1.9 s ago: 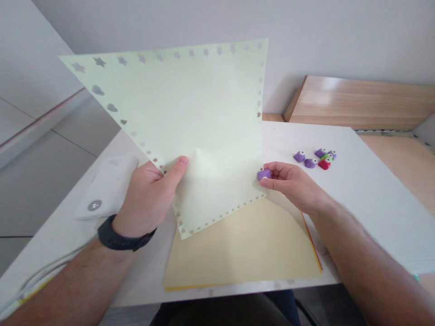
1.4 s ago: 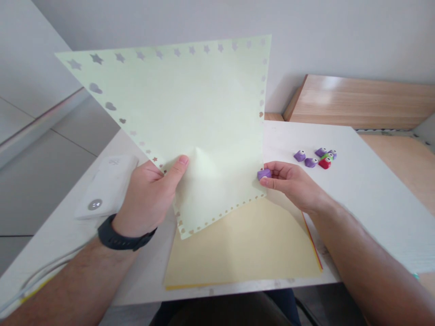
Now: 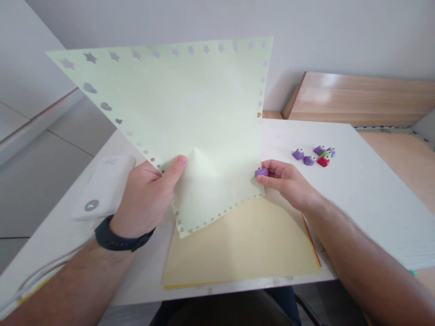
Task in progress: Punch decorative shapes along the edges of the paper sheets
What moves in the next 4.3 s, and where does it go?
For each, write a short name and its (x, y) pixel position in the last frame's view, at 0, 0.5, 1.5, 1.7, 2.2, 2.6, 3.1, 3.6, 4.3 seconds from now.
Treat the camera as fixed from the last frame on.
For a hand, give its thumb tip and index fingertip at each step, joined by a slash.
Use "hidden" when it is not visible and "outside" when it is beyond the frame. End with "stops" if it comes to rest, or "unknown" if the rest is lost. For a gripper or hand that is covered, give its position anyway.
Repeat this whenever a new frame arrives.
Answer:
pale green punched paper sheet: (191, 120) (191, 120) (191, 120) (190, 120) (191, 120) (191, 121) (189, 119) (183, 120) (181, 123)

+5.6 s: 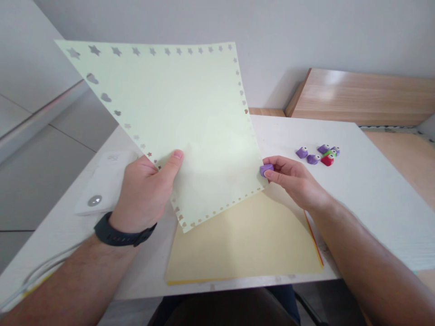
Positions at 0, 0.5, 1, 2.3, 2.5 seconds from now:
right hand: (266, 173)/(262, 165) (266, 172)/(262, 165) (266, 172)/(262, 164) (258, 177)/(256, 170) (259, 177)/(256, 167)

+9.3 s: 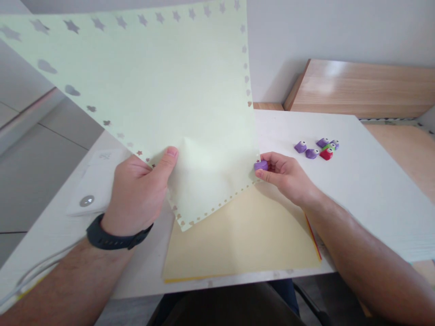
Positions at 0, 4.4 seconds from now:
left hand: (176, 151)/(180, 162) (173, 148)/(174, 149)

